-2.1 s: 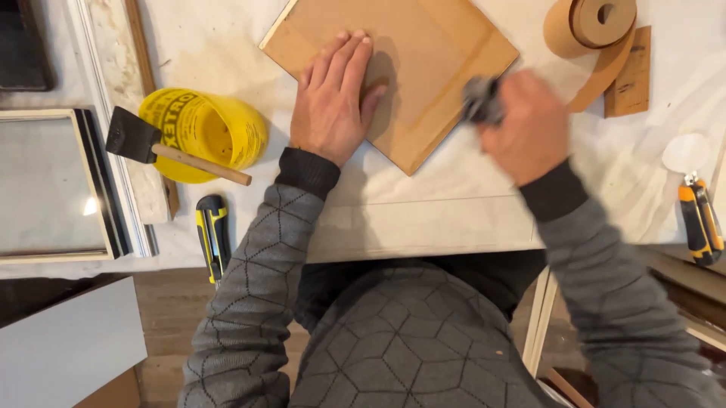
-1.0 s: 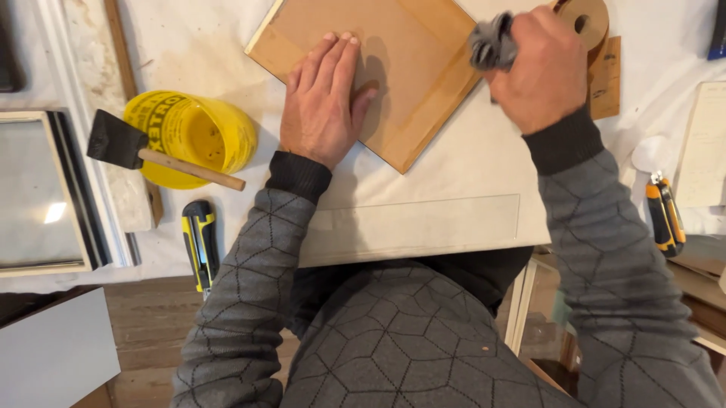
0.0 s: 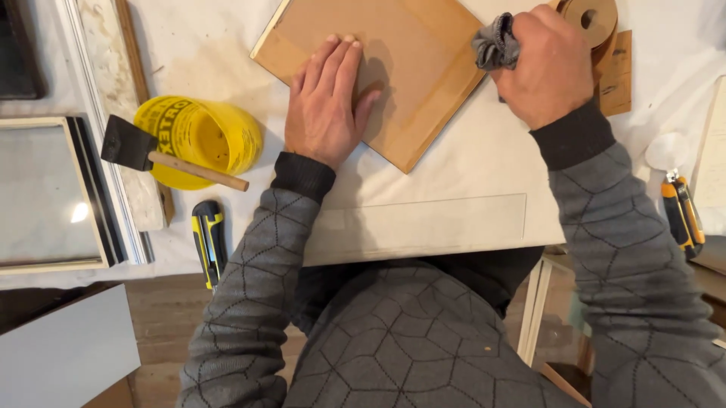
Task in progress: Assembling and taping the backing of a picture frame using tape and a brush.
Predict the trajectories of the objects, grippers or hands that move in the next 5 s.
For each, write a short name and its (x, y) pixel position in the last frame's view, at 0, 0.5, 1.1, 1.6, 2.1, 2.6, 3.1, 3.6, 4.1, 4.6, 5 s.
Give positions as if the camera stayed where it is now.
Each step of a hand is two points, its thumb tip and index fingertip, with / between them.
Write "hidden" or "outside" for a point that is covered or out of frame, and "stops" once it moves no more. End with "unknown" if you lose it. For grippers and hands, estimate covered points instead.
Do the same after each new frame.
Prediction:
gray cloth rag: (496, 45) (483, 86) (465, 110) (480, 50) (407, 170) (494, 80) (480, 35) (389, 183) (494, 59) (418, 187) (582, 148)
right hand: (497, 58)/(517, 49) (497, 96)/(495, 72) (481, 112)/(467, 89) (477, 72)/(495, 51) (424, 159)/(413, 147) (504, 70)/(488, 68) (479, 55)/(491, 39) (408, 186)/(391, 159) (497, 74)/(508, 58) (434, 201)/(414, 161) (556, 149)/(628, 93)

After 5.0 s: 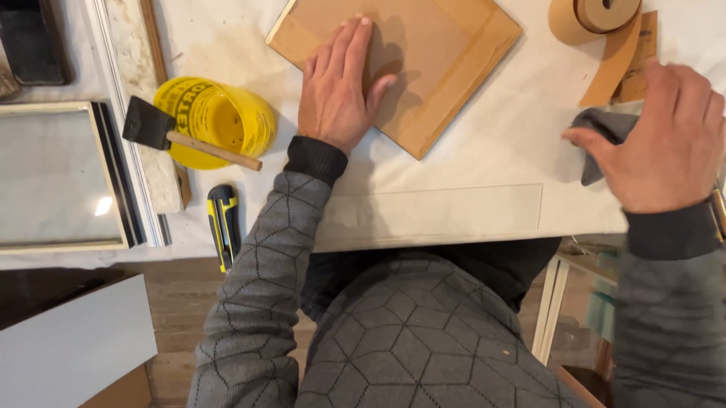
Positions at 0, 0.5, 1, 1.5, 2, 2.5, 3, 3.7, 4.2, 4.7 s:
picture frame with brown backing: (397, 48) (398, 42) (388, 15) (401, 8) (412, 47) (418, 68) (417, 77) (415, 68) (413, 75) (413, 75)
gray cloth rag: (601, 134) (622, 119) stops
roll of brown paper tape: (597, 15) (597, 15) (597, 15) (597, 15) (597, 15) (597, 15) (597, 15) (597, 15) (597, 15) (582, 12)
left hand: (392, 75)/(362, 19) outside (403, 91)/(333, 38) outside (394, 99)/(330, 38) (334, 97)/(310, 56) (333, 143)/(311, 96) (341, 138)/(307, 89) (320, 126)/(304, 89) (295, 129)/(294, 101)
right hand: (575, 131)/(654, 69) (468, 108)/(480, 111) outside (438, 108)/(444, 98) (470, 75)/(498, 43) (520, 83)/(519, 40) (483, 149)/(519, 75) (466, 148)/(495, 63) (476, 137)/(508, 54) outside

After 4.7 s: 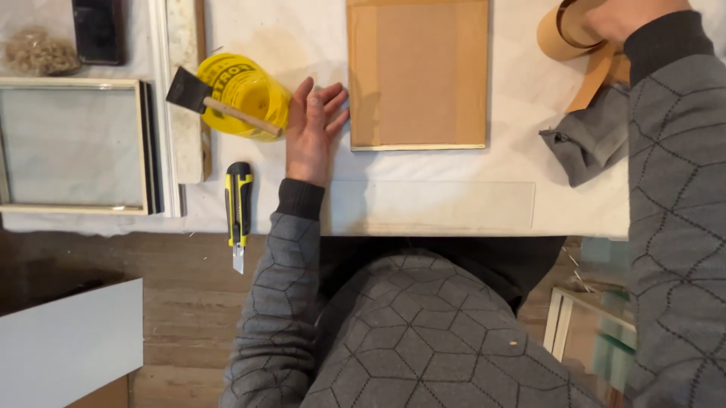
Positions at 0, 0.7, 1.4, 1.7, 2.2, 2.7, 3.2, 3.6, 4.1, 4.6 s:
roll of brown paper tape: (571, 27) (486, 87) (439, 107) (441, 109) (442, 109) (446, 108) (497, 105) (514, 112) stops
left hand: (312, 98)/(312, 79) (322, 100)/(322, 81) (349, 122)/(328, 83) (348, 123)/(327, 82) (349, 123)/(326, 82) (349, 123)/(328, 83) (352, 122)/(332, 81) (354, 122)/(336, 81) stops
right hand: (599, 10)/(613, 6) (490, 110)/(501, 70) (441, 123)/(455, 86) (441, 125)/(456, 90) (440, 123)/(458, 89) (445, 124)/(461, 89) (495, 122)/(518, 91) (510, 125)/(530, 92) (512, 125)/(520, 82) (515, 126)/(523, 80)

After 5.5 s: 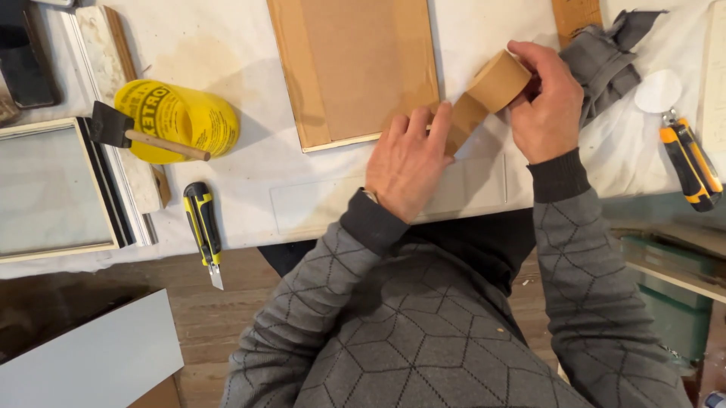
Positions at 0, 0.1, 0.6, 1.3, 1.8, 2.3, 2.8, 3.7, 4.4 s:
roll of brown paper tape: (500, 80) (502, 81) (503, 86) (508, 47) (508, 47) hidden hidden hidden hidden
orange and black utility knife: (689, 162) (689, 162) (689, 162) (689, 162) (689, 162) (689, 162) (689, 162) (712, 167) (546, 167)
left hand: (448, 161)/(446, 102) (451, 161)/(446, 102) (460, 158)/(472, 122) (474, 141)/(488, 118) (490, 130)/(491, 110) (488, 109)/(490, 97) (483, 102)/(487, 97) (481, 120)/(476, 103) (485, 142)/(488, 68)
right hand: (510, 81)/(512, 47) (510, 81)/(517, 49) (517, 83)/(517, 45) (500, 144)/(507, 120) (505, 128)/(509, 109) (505, 114)/(510, 96) (512, 103)/(515, 99) (692, 168)/(723, 160) (549, 176)/(548, 158)

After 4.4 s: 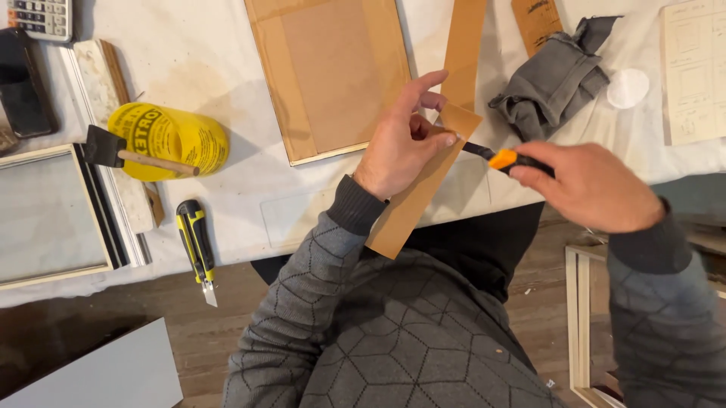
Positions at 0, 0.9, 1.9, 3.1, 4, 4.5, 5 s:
orange and black utility knife: (513, 162) (518, 131) (530, 137) (554, 152) (562, 151) (669, 119) (675, 138)
strip of brown paper tape: hidden hidden hidden hidden (425, 196) (441, 209) (435, 213)
left hand: (449, 142)/(443, 73) (461, 132)/(460, 118) (454, 134)/(445, 123) (468, 149)/(474, 122) (465, 145)/(466, 133) (479, 157)/(492, 129) (470, 163)/(473, 138)
right hand: (514, 170)/(514, 154) (515, 152)/(524, 120) (526, 148)/(542, 129) (551, 166)/(567, 147) (559, 161)/(584, 145) (656, 142)/(681, 121) (469, 4)/outside

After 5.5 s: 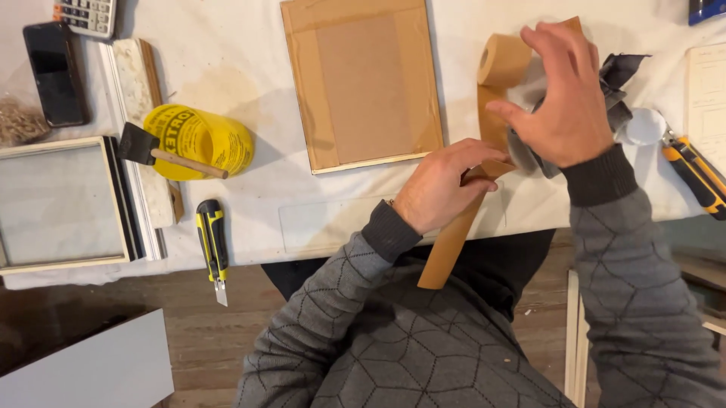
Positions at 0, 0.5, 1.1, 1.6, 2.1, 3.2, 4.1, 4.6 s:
roll of brown paper tape: (504, 61) (491, 76) (495, 39) stops
strip of brown paper tape: (454, 232) (425, 247) (376, 215) (372, 220) (358, 223) stops
foam brush with wooden handle: (167, 156) (167, 156) (167, 156) (167, 156) (167, 156) (172, 126) (413, 226) (478, 226)
left hand: (494, 188)/(506, 157) (450, 207)/(452, 170) (334, 193)/(324, 194) (330, 219)/(319, 209) (260, 211)/(251, 240) (271, 212)/(259, 236) (299, 237)/(295, 228) (312, 240)/(307, 237)
right hand: (495, 107)/(529, 40) (480, 102)/(489, 51) (416, 234)/(411, 208) (420, 214)/(429, 192) (339, 191)/(344, 173) (161, 134)/(166, 121) (418, 230)/(416, 222) (476, 227)/(479, 224)

